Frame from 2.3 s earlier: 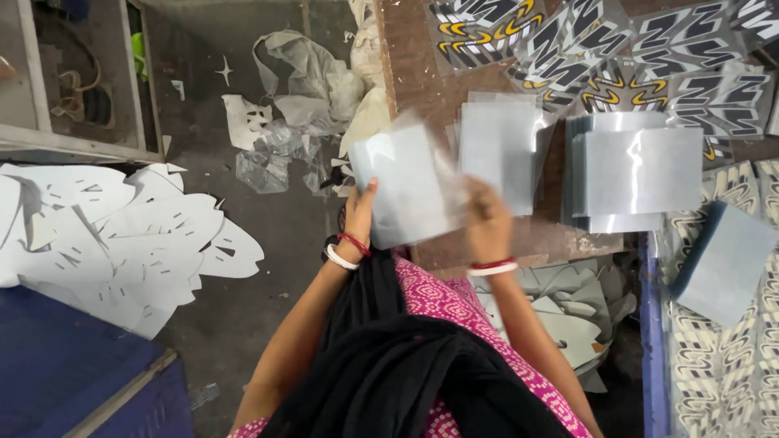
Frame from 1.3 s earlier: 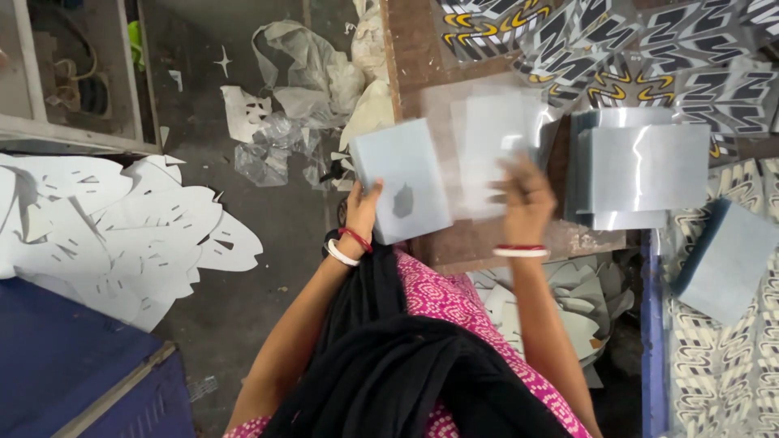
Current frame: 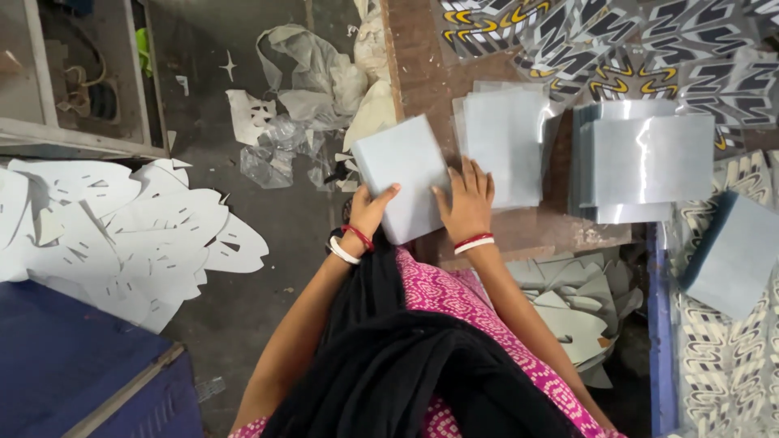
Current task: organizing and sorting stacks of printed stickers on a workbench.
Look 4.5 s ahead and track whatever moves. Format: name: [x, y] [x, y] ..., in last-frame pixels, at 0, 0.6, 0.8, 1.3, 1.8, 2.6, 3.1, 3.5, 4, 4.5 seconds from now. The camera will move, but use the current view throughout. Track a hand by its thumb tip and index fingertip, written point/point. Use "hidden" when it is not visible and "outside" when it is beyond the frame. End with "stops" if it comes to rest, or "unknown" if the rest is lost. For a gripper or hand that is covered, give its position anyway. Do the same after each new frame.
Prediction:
left hand: [396, 187]/[393, 182] [376, 166]/[391, 160] [367, 161]/[391, 155] [399, 175]/[396, 165] [394, 174]/[390, 167] [395, 181]/[388, 163] [387, 174]/[383, 162] [386, 175]/[377, 158] [394, 180]/[381, 161] [390, 181]/[380, 166]
right hand: [437, 190]/[451, 169] [442, 203]/[436, 175] [475, 197]/[470, 177] [540, 179]/[556, 155] [440, 202]/[442, 180] [434, 197]/[450, 171] [429, 206]/[425, 173] [527, 168]/[535, 146] [427, 197]/[424, 167] [488, 171]/[497, 151]

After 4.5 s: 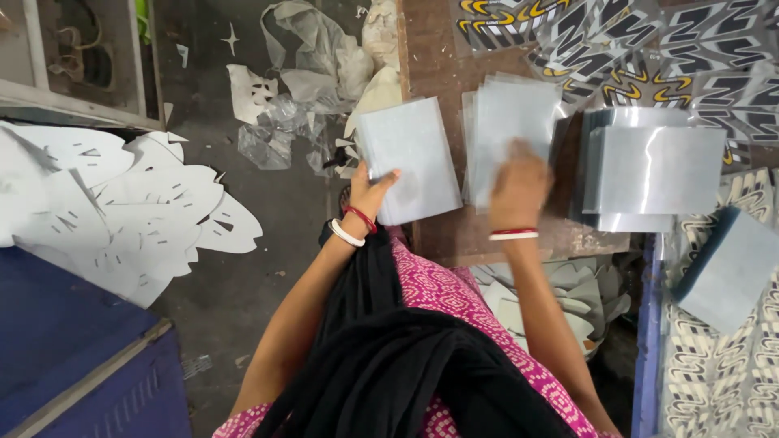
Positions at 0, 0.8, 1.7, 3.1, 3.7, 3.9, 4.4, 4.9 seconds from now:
right hand: [498, 169]/[508, 150] [510, 173]/[516, 153] [434, 184]/[460, 161] [517, 171]/[523, 157] [431, 189]/[439, 174] [482, 163]/[486, 156] [427, 189]/[447, 168] [527, 156]/[542, 142]

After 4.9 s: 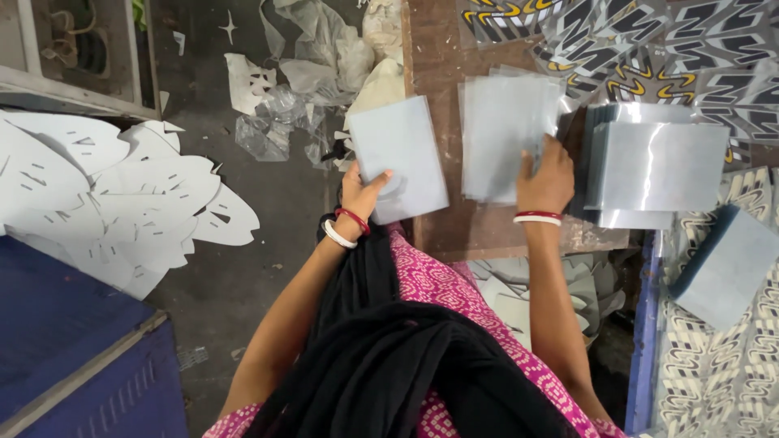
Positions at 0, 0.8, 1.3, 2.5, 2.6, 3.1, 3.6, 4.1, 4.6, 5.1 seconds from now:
right hand: [525, 153]/[541, 138] [428, 175]/[452, 153] [431, 182]/[436, 168] [527, 163]/[537, 143] [519, 166]/[528, 145] [451, 170]/[450, 158] [438, 177]/[459, 156] [518, 156]/[524, 145] [417, 179]/[441, 168] [542, 156]/[556, 142]

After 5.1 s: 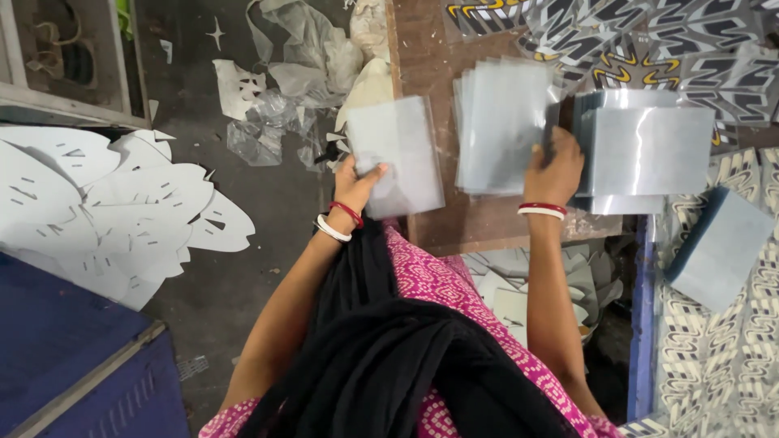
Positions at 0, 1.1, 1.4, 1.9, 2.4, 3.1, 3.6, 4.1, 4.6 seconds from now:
left hand: [384, 168]/[376, 156] [386, 171]/[379, 158] [387, 170]/[376, 160] [388, 172]/[376, 159] [389, 166]/[373, 156] [388, 171]/[378, 158] [375, 163]/[374, 157] [382, 160]/[373, 159] [366, 149]/[369, 149]
right hand: [538, 148]/[551, 134] [541, 145]/[562, 128] [485, 158]/[494, 134] [539, 144]/[544, 127] [443, 178]/[449, 173] [424, 187]/[443, 171] [527, 153]/[530, 147] [425, 179]/[440, 162] [534, 153]/[548, 140]

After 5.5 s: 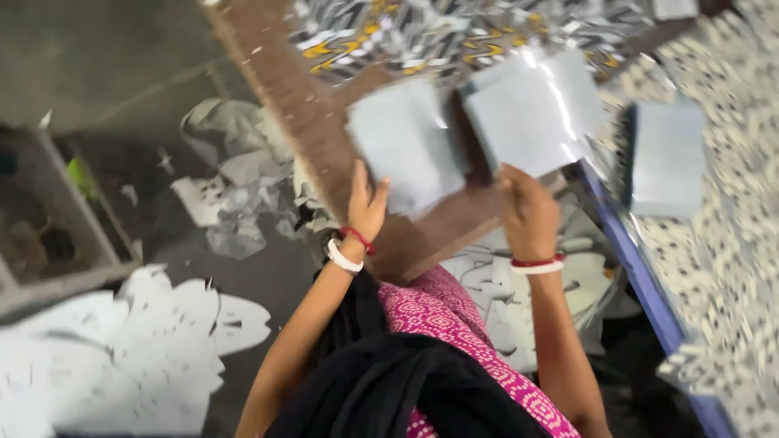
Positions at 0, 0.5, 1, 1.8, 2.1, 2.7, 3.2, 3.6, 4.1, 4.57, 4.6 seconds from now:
stack of translucent plastic sheets: [666, 159] [666, 159] [645, 164] [736, 139] [487, 197] [326, 221] [339, 208] stops
left hand: [386, 181]/[359, 162] [389, 186]/[363, 162] [364, 211]/[349, 197] [371, 321]/[366, 307] [389, 291]/[395, 250] [318, 235]/[307, 217] [323, 208]/[318, 199] [333, 214]/[319, 203] stops
right hand: [512, 183]/[511, 167] [625, 189]/[679, 174] [651, 191]/[665, 176] [753, 171]/outside [544, 221]/[539, 194] [367, 231]/[368, 187] [379, 228]/[360, 207] [424, 179]/[424, 155] [372, 234]/[357, 204] [443, 172]/[444, 149] [437, 176]/[437, 154]

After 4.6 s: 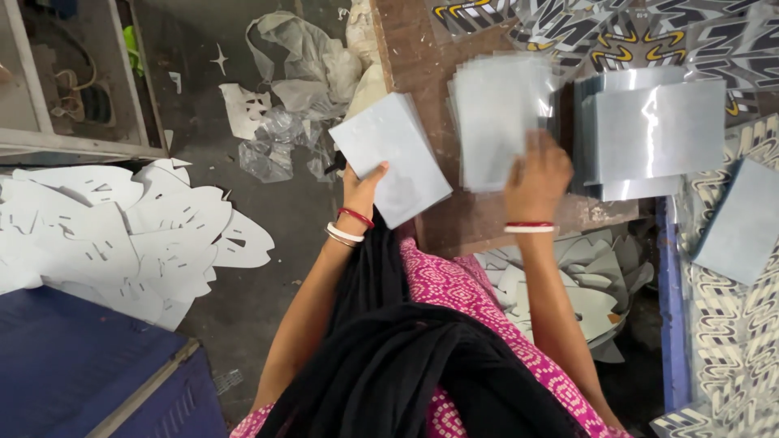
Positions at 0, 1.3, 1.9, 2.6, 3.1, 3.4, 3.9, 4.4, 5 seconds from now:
right hand: [511, 160]/[521, 137] [463, 138]/[491, 100] [420, 178]/[434, 150] [447, 155]/[456, 136] [517, 133]/[519, 115] [457, 157]/[463, 134] [515, 136]/[516, 131] [424, 176]/[434, 150] [424, 190]/[412, 161]

